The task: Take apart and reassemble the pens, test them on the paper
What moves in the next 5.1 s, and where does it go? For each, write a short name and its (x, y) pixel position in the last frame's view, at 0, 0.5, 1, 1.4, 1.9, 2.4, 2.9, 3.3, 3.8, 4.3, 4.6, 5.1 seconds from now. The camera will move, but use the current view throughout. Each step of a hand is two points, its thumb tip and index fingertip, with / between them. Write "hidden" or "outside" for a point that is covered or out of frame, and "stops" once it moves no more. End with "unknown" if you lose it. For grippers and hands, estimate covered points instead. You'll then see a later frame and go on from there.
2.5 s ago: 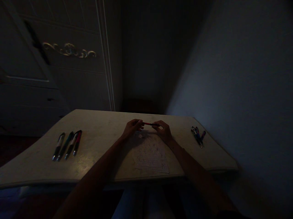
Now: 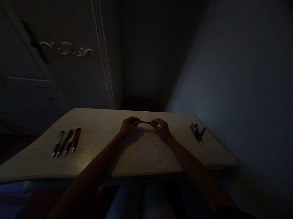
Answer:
red pen with black grip: (144, 122) (144, 123) (140, 120) (138, 121) (137, 122) (134, 121) (134, 120) (136, 119) (136, 118) (137, 118) (138, 119) (140, 120)
small metal pen tip cone: (142, 134) (142, 134) (142, 134) (144, 131) (145, 128) (147, 125) (148, 124) (147, 122) (148, 122) (149, 122) (148, 122) hidden
left hand: (141, 121)/(139, 121) (141, 122)/(140, 121) (136, 118)/(135, 118) (135, 116)/(134, 120) (134, 115)/(132, 121) (128, 112)/(129, 118) (128, 113)/(129, 118) (129, 113)/(130, 117) (130, 114)/(130, 116) (131, 114)/(131, 116) (132, 115)/(132, 116) (135, 118)/(134, 115)
right hand: (151, 123)/(150, 123) (150, 123)/(149, 126) (151, 123)/(152, 116) (140, 137)/(139, 134) (141, 137)/(141, 135) (148, 125)/(148, 125) (151, 121)/(152, 120) (151, 121)/(151, 121) (149, 124)/(149, 122) (149, 123)/(150, 122) (149, 124)/(149, 123) (151, 122)/(150, 123)

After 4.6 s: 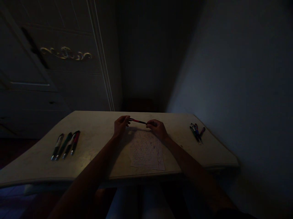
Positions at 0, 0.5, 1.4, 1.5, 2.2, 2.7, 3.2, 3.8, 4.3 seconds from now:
red pen with black grip: (136, 120) (138, 121) (139, 122) (139, 121) (140, 121) (140, 121) stops
left hand: (130, 116)/(130, 118) (133, 119)/(133, 117) (135, 121)/(132, 120) (135, 122)/(133, 119) (135, 121)/(131, 117) (135, 120)/(134, 122) (133, 119)/(132, 125) (136, 122)/(133, 118) (136, 121)/(136, 121)
right hand: (147, 125)/(147, 124) (149, 123)/(149, 124) (150, 123)/(150, 124) (151, 122)/(151, 124) (151, 122)/(151, 124) (151, 122)/(152, 123) stops

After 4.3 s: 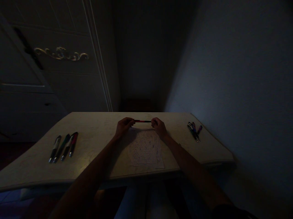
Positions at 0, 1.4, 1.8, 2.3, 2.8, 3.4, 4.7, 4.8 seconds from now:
red pen with black grip: (141, 121) (139, 122) (139, 122) (137, 126) (134, 130) (135, 127) (139, 124) (139, 124)
left hand: (134, 121)/(134, 121) (132, 121)/(133, 121) (132, 119)/(133, 121) (131, 116)/(130, 126) (130, 115)/(129, 125) (129, 115)/(129, 124) (131, 116)/(131, 123) (131, 117)/(131, 123)
right hand: (151, 121)/(152, 123) (150, 120)/(151, 126) (150, 119)/(152, 127) (150, 119)/(151, 129) (143, 127)/(147, 132) (142, 129)/(147, 133) (145, 127)/(146, 128) (146, 126)/(146, 128)

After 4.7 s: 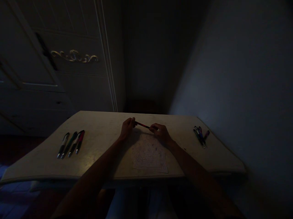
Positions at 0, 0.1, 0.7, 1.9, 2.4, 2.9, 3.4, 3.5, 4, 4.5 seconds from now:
red pen with black grip: (143, 125) (144, 125) (144, 124) (126, 127) (130, 128) (131, 128) (130, 127) (130, 127) (130, 128) (129, 130)
left hand: (136, 117)/(136, 124) (136, 118)/(136, 124) (136, 117)/(138, 121) (119, 116)/(121, 124) (126, 117)/(128, 121) (125, 117)/(127, 121) (123, 117)/(130, 117) (123, 117)/(130, 116) (124, 118)/(131, 114) (125, 118)/(133, 113)
right hand: (150, 129)/(150, 130) (150, 128)/(150, 130) (148, 128)/(148, 129) (148, 131)/(147, 127) (147, 132)/(147, 129) (147, 132)/(147, 131) (147, 132)/(147, 133) (147, 132)/(147, 133) stops

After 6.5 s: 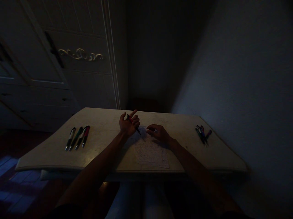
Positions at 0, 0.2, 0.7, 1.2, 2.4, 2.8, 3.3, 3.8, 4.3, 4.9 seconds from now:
red pen with black grip: (134, 125) (138, 125) (146, 120) (149, 120) (150, 121) (150, 120) (148, 121) (151, 119) (149, 119) (153, 118)
left hand: (128, 112)/(136, 111) (136, 114)/(138, 115) (142, 114)/(143, 115) (144, 117)/(142, 119) (145, 118)/(144, 121) (143, 118)/(142, 120) (145, 120)/(142, 118) (142, 119)/(139, 117) (141, 118)/(139, 115) (144, 120)/(143, 117)
right hand: (147, 131)/(146, 131) (143, 134)/(143, 131) (149, 125)/(148, 124) (154, 121)/(153, 120) (158, 118)/(156, 124) (156, 122)/(157, 122) (155, 123)/(157, 122) (156, 121)/(158, 121) (155, 123)/(158, 123) (161, 119)/(163, 119)

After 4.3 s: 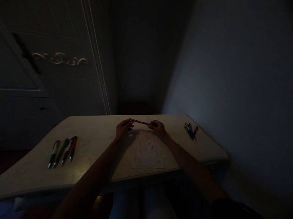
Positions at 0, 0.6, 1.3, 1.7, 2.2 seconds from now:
red pen with black grip: (142, 122) (146, 121) (187, 128) (201, 130) (193, 133)
left hand: (134, 122)/(131, 119) (137, 123)/(135, 121) (138, 127)/(137, 125) stops
right hand: (148, 126)/(150, 125) (153, 121)/(155, 121) (193, 131)/(194, 132) (206, 135)/(206, 135) (200, 137)/(199, 138)

